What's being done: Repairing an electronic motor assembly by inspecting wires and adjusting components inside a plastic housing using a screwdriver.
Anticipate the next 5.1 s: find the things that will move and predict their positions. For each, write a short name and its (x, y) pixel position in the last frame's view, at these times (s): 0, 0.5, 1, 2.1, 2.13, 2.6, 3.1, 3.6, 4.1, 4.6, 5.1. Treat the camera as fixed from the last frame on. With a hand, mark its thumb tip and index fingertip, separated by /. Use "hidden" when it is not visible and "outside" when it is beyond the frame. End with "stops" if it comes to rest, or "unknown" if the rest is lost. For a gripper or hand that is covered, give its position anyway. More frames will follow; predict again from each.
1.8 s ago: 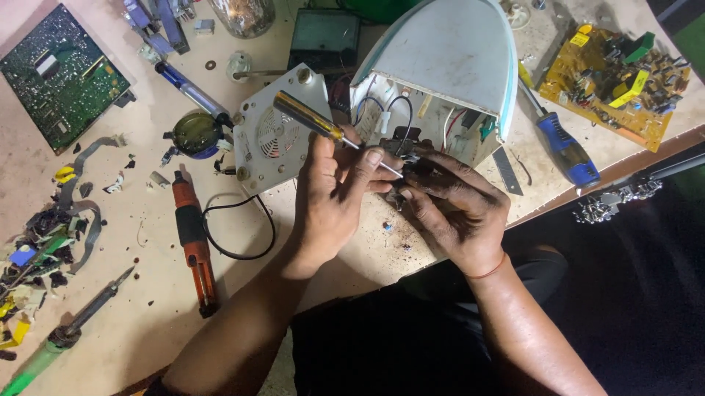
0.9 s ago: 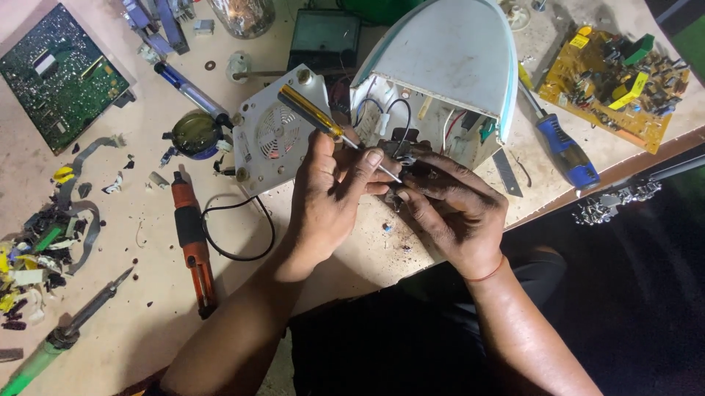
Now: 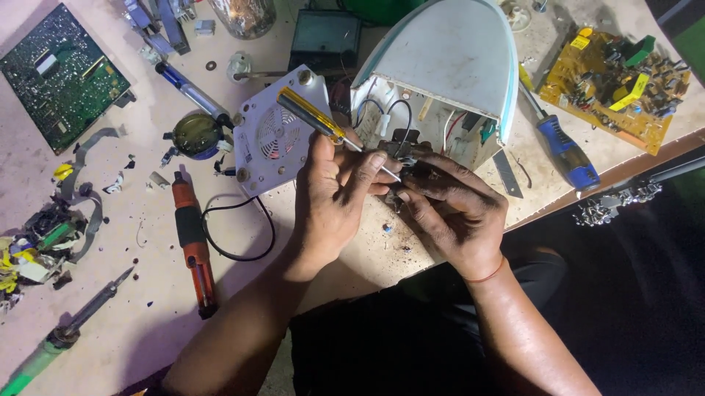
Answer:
yellow and black handled screwdriver: (331, 129) (334, 134) (332, 132) (340, 141) (340, 141) (334, 141) (338, 142) (346, 143) (350, 142) (377, 160) (363, 155)
left hand: (378, 158)/(363, 149) (378, 164)/(368, 151) (377, 162)/(364, 151) (386, 171)/(371, 155) (387, 171)/(371, 155) (378, 169)/(367, 153) (384, 170)/(370, 152) (390, 174)/(375, 149) (394, 176)/(378, 152) (406, 185)/(402, 168) (403, 176)/(393, 163)
right hand: (410, 196)/(408, 183) (410, 194)/(408, 181) (426, 197)/(427, 187) (424, 190)/(422, 183) (424, 190)/(423, 182) (423, 187)/(422, 178) (422, 187)/(420, 179) (421, 192)/(419, 182) (419, 191)/(417, 180) (415, 189)/(415, 183) (415, 186)/(416, 179)

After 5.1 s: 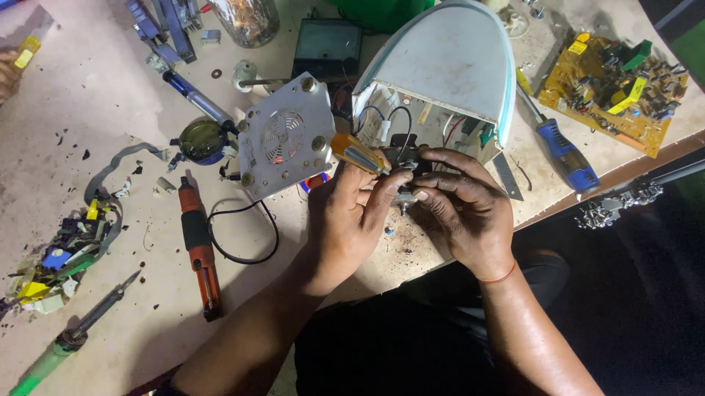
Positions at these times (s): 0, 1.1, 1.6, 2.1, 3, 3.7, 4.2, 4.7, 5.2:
yellow and black handled screwdriver: (366, 158) (368, 157) (345, 151) (356, 130) (379, 142) (383, 145) (393, 144) (413, 147) (613, 65)
left hand: (405, 178)/(394, 166) (404, 176)/(397, 162) (386, 164)/(380, 158) (368, 161)/(366, 151) (413, 200)/(375, 169) (413, 202)/(383, 144) (412, 199)/(386, 157) (403, 204)/(373, 157) (413, 197)/(380, 130)
right hand: (417, 189)/(418, 181) (422, 186)/(418, 179) (424, 179)/(425, 170) (431, 182)/(432, 172) (431, 183)/(432, 174) (435, 189)/(438, 173) (425, 185)/(435, 140) (392, 167)/(400, 174) (589, 54)/(594, 51)

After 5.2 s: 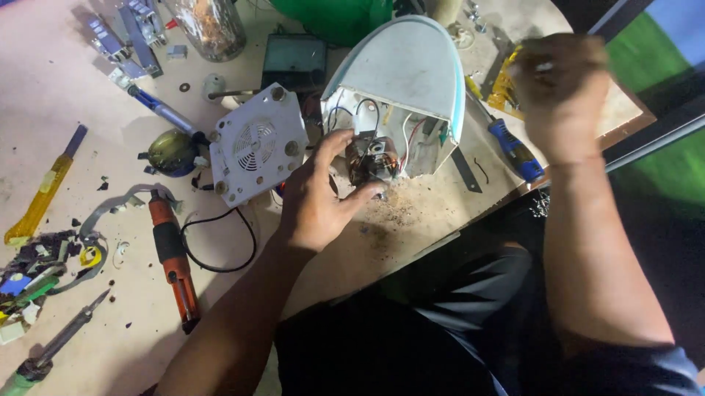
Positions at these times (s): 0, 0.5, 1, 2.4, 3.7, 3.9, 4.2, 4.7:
yellow and black handled screwdriver: (540, 69) (486, 103) (466, 114) hidden hidden hidden hidden hidden
small electric motor: (374, 161) (369, 161) (368, 160) (374, 160) (364, 125) (363, 123) (362, 111) (360, 130)
white and teal plastic housing: (397, 92) (397, 92) (397, 92) (398, 95) (414, 118) (417, 117) (419, 115) (417, 121)
white vented base cover: (257, 145) (257, 145) (257, 145) (257, 145) (240, 137) (235, 142) (233, 143) (229, 144)
left hand: (382, 192)/(349, 132) (380, 189)/(347, 133) (381, 189)/(345, 132) (397, 177)/(358, 128) (386, 165)/(352, 86) (392, 161)/(365, 122) (396, 151)/(366, 114) (391, 170)/(362, 108)
right hand: (521, 61)/(524, 58) (492, 109)/(472, 88) (428, 164)/(453, 69) (457, 126)/(468, 52) (459, 101)/(469, 42) (464, 103)/(461, 72) (468, 95)/(465, 70) (465, 112)/(459, 74)

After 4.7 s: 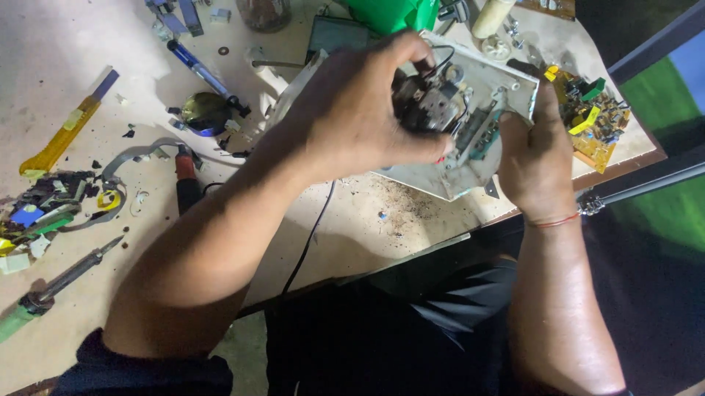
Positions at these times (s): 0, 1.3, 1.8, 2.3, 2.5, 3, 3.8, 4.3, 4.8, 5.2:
small electric motor: (426, 103) (403, 173) (398, 178) (396, 172) (389, 163) (381, 106) (400, 67) (414, 82) (420, 88) (429, 106)
white and teal plastic housing: (457, 114) (443, 84) (441, 90) (436, 82) (433, 72) (428, 94) (433, 92) (441, 97) (450, 101) (440, 93)
white vented base cover: (293, 99) (295, 119) (295, 119) (295, 119) (289, 117) (270, 115) (269, 114) (269, 114) (278, 125) (284, 125)
left hand: (448, 147)/(433, 82) (411, 196)/(405, 148) (410, 202)/(401, 149) (407, 199)/(399, 144) (404, 189)/(394, 130) (409, 142)/(391, 74) (429, 108)/(391, 32) (440, 118)/(400, 43) (446, 118)/(406, 50) (449, 138)/(417, 59)
right hand: (514, 110)/(512, 74) (459, 135)/(510, 84) (440, 127)/(500, 86) (448, 125)/(500, 79) (487, 117)/(503, 58) (491, 69)/(490, 16) (492, 48)/(489, 49) (482, 68)/(501, 33) (492, 78)/(514, 2) (449, 141)/(437, 70)

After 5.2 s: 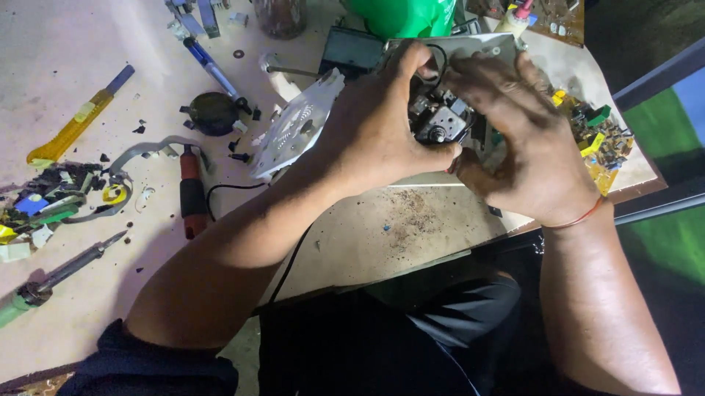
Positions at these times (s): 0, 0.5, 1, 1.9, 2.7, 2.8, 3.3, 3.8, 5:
small electric motor: (439, 118) (448, 122) (440, 135) (476, 129) (446, 144) (443, 142) (440, 141) (431, 149) (421, 149)
white and teal plastic housing: (454, 110) (454, 110) (454, 110) (447, 118) (446, 123) (446, 127) (446, 131) (448, 131) (441, 133)
left hand: (457, 150)/(431, 72) (452, 154)/(441, 54) (414, 100)/(405, 62) (392, 204)/(411, 188) (387, 203)/(408, 194) (385, 207)/(407, 197) (381, 210)/(402, 203) (388, 216)/(408, 203) (407, 184)/(402, 175)
right hand: (457, 153)/(450, 84) (447, 180)/(424, 88) (428, 167)/(430, 98) (481, 169)/(476, 87) (441, 180)/(430, 107) (437, 174)/(427, 106) (441, 162)/(429, 108) (432, 172)/(426, 116) (423, 166)/(419, 114)

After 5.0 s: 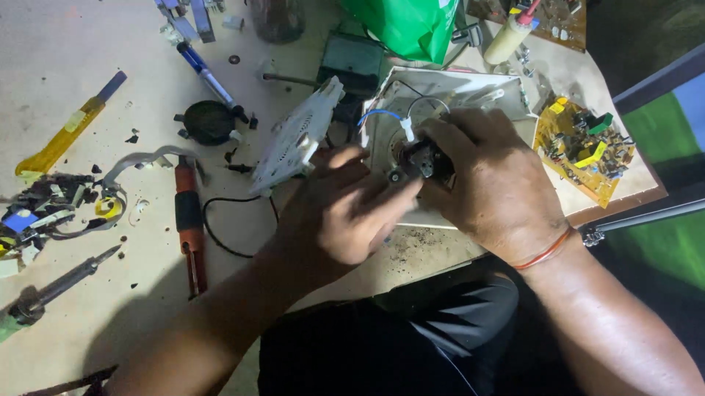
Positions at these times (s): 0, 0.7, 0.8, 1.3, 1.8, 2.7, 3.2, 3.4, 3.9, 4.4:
small electric motor: (424, 161) (440, 162) (434, 164) (437, 170) (440, 168) (432, 170) (437, 166) (435, 162) (446, 152) (439, 152)
white and teal plastic housing: (446, 146) (444, 150) (442, 154) (440, 163) (447, 160) (444, 159) (445, 161) (444, 157) (445, 148) (445, 148)
left hand: (411, 199)/(406, 190) (424, 202)/(432, 131) (422, 209)/(429, 135) (429, 213)/(434, 125) (425, 198)/(429, 136) (412, 203)/(417, 156) (421, 202)/(419, 151) (419, 201)/(416, 150) (417, 190)/(418, 140) (416, 198)/(401, 181)
right hand: (426, 178)/(423, 125) (472, 175)/(472, 120) (544, 139)/(553, 110) (507, 179)/(503, 149) (508, 176)/(513, 135) (508, 182)/(515, 144) (519, 181)/(515, 131) (508, 176)/(487, 144) (491, 178)/(487, 132) (485, 166)/(486, 152)

